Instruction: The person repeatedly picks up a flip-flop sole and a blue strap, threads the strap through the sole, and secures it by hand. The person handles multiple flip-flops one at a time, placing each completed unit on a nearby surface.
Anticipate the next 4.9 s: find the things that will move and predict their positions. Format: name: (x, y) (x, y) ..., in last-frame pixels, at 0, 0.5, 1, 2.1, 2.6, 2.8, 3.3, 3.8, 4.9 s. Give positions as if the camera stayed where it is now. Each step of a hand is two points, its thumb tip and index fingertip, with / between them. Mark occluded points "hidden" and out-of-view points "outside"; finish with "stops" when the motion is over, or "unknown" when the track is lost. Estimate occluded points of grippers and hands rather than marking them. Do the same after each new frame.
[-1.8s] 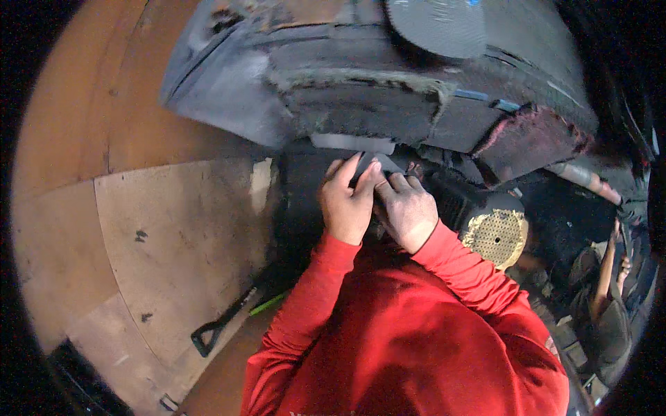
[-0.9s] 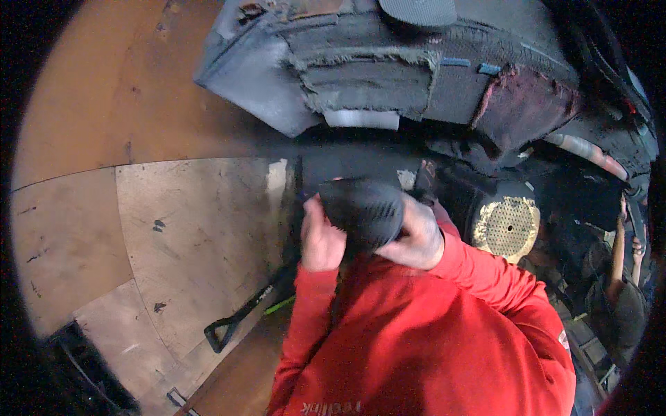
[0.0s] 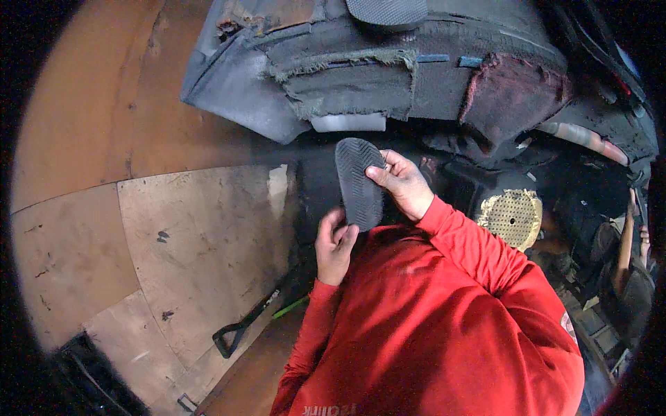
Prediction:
black flip-flop with blue-and-white strap: (360, 183) (374, 168) (364, 154) (378, 177) (377, 150) (408, 198) (379, 180) (356, 165) (343, 169)
left hand: (353, 219)/(347, 208) (371, 149)/(366, 141) (361, 170)/(347, 152) (372, 145)/(372, 146) (361, 161)/(351, 155) (384, 209)/(376, 189) (366, 175)/(366, 168) (358, 148)/(349, 140) (316, 191)/(309, 177)
right hand: (367, 169)/(360, 159) (376, 217)/(366, 242) (402, 147)/(389, 146) (391, 157)/(400, 152) (419, 161)/(407, 163) (447, 159)/(412, 184) (401, 208)/(416, 158) (357, 193)/(358, 156) (355, 200)/(325, 178)

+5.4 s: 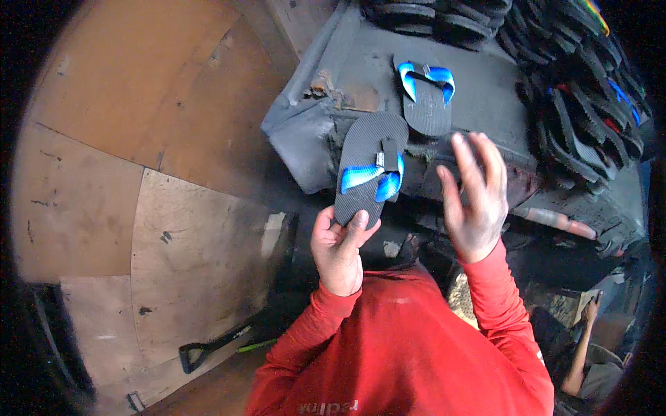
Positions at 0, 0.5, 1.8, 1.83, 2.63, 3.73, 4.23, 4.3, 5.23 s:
black flip-flop with blue-and-white strap: (370, 172) (382, 163) (447, 189) (455, 199) (466, 294) (474, 298) stops
black flip-flop with blue-and-white strap: (426, 92) (464, 131) (501, 189) (507, 202) (479, 298) (484, 300) (490, 299) stops
black flip-flop with solid royal-blue strap: (620, 104) (620, 104) (620, 104) (620, 104) (620, 104) (620, 104) (610, 78) (573, 88) (364, 212)
left hand: (361, 214)/(353, 205) (370, 206)/(357, 179) (437, 247)/(428, 203) (439, 257)/(435, 213) (414, 277)/(416, 266) (497, 180)/(493, 166) (551, 30)/(540, 32) (492, 35)/(489, 40) (373, 207)/(367, 200)
right hand: (439, 175)/(452, 136) (473, 193)/(487, 160) (480, 224)/(510, 210) (484, 237)/(513, 223) (470, 304)/(478, 309) (489, 313)/(495, 312) (478, 246)/(481, 238) (470, 247)/(471, 240) (361, 239)/(364, 222)

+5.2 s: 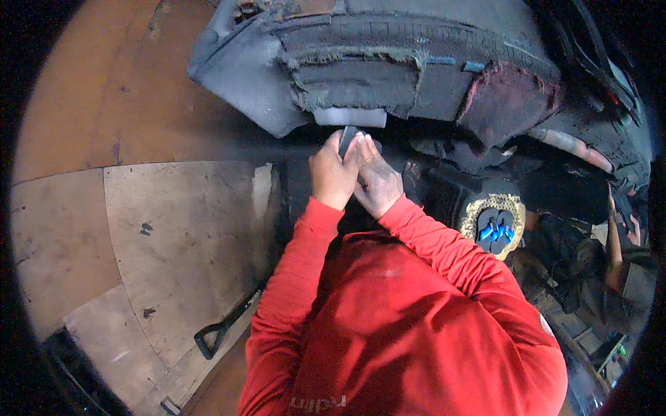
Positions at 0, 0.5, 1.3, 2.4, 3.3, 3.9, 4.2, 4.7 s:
black flip-flop with solid royal-blue strap: (350, 146) (360, 150) (365, 152) (347, 157) (345, 197) (357, 159) (360, 156) (357, 149)
left hand: (359, 139)/(351, 131) (360, 141)/(349, 135) (366, 144)/(354, 137) (356, 152)/(341, 139) (349, 228)/(324, 201) (362, 149)/(351, 141) (352, 149)/(345, 142) (357, 155)/(343, 137)
right hand: (353, 177)/(352, 158) (356, 183)/(355, 161) (363, 186)/(359, 162) (359, 142)/(350, 142) (358, 176)/(344, 149) (368, 144)/(357, 146) (376, 139)/(372, 148) (364, 135)/(355, 128)

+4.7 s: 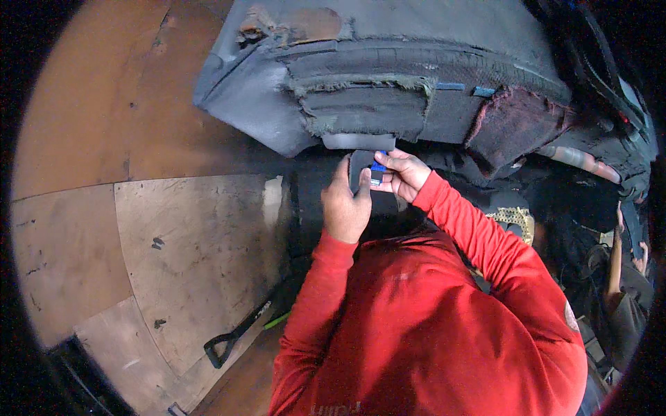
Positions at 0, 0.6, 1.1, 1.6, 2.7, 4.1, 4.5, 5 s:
black flip-flop with solid royal-blue strap: (366, 170) (358, 204) (366, 202) (363, 175) (367, 208) (379, 170) (368, 185) (368, 173)
left hand: (367, 177)/(352, 159) (369, 191)/(358, 162) (379, 175)/(375, 161) (363, 178)/(351, 161) (371, 190)/(367, 164) (379, 172)/(369, 157) (357, 199)/(346, 181) (370, 168)/(360, 163)
right hand: (373, 155)/(364, 148) (364, 217)/(356, 174) (371, 194)/(364, 169) (362, 195)/(357, 173) (370, 203)/(364, 172) (390, 191)/(376, 170) (393, 171)/(386, 171) (380, 161)/(366, 163)

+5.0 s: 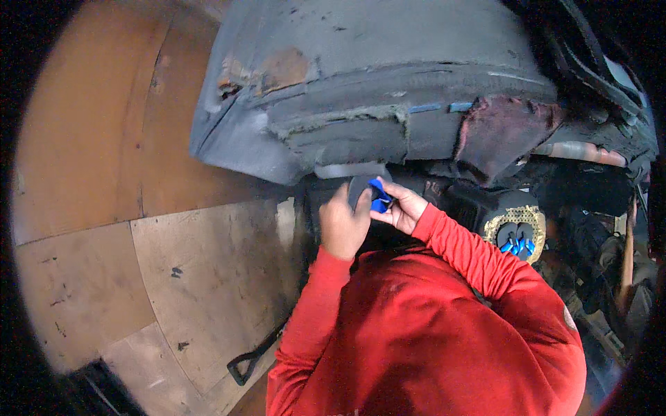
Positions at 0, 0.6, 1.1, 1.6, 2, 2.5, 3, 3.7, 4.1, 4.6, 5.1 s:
black flip-flop with solid royal-blue strap: (367, 193) (363, 200) (370, 192) (370, 221) (365, 224) (372, 229) (362, 235) (381, 223) (374, 199) (360, 206) (378, 213)
left hand: (366, 191)/(357, 186) (360, 201)/(353, 193) (368, 190)/(357, 183) (381, 252)/(356, 216) (381, 206)/(368, 179) (381, 233)/(361, 189) (369, 216)/(356, 185) (388, 238)/(381, 205) (377, 206)/(360, 185) (361, 195)/(348, 187) (376, 183)/(371, 182)
right hand: (378, 180)/(366, 183) (377, 182)/(362, 185) (376, 176)/(364, 180) (373, 222)/(376, 174) (369, 192)/(360, 188) (371, 207)/(359, 187) (368, 201)/(355, 194) (378, 223)/(372, 181) (377, 219)/(372, 198) (360, 249)/(352, 224) (375, 223)/(369, 205)

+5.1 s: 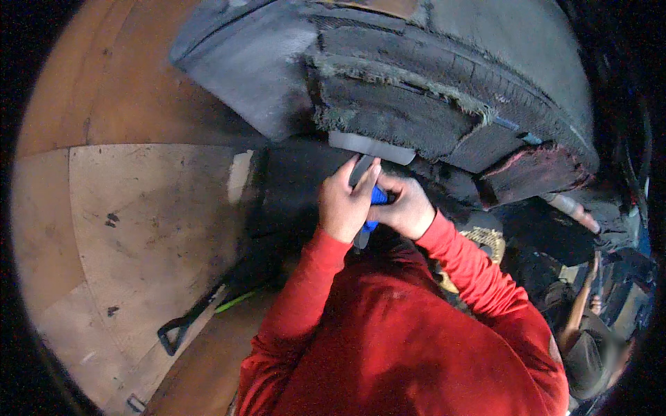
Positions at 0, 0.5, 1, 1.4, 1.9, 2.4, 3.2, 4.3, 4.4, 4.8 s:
black flip-flop with solid royal-blue strap: (367, 201) (373, 180) (354, 186) (392, 182) (316, 228) (377, 171) (360, 206) (364, 217) (366, 210) (373, 172)
left hand: (376, 167)/(367, 163) (373, 190)/(365, 160) (358, 176)/(349, 164) (367, 185)/(366, 175) (276, 283)/(271, 231) (356, 183)/(354, 163) (375, 159)/(364, 161) (343, 211)/(340, 192) (367, 170)/(369, 170) (357, 181)/(340, 167)
right hand: (361, 211)/(358, 188) (374, 208)/(373, 179) (342, 229)/(347, 202) (383, 210)/(371, 172) (335, 273)/(297, 254) (419, 166)/(396, 156) (376, 194)/(373, 189) (379, 183)/(367, 185) (384, 182)/(378, 183) (405, 199)/(393, 185)

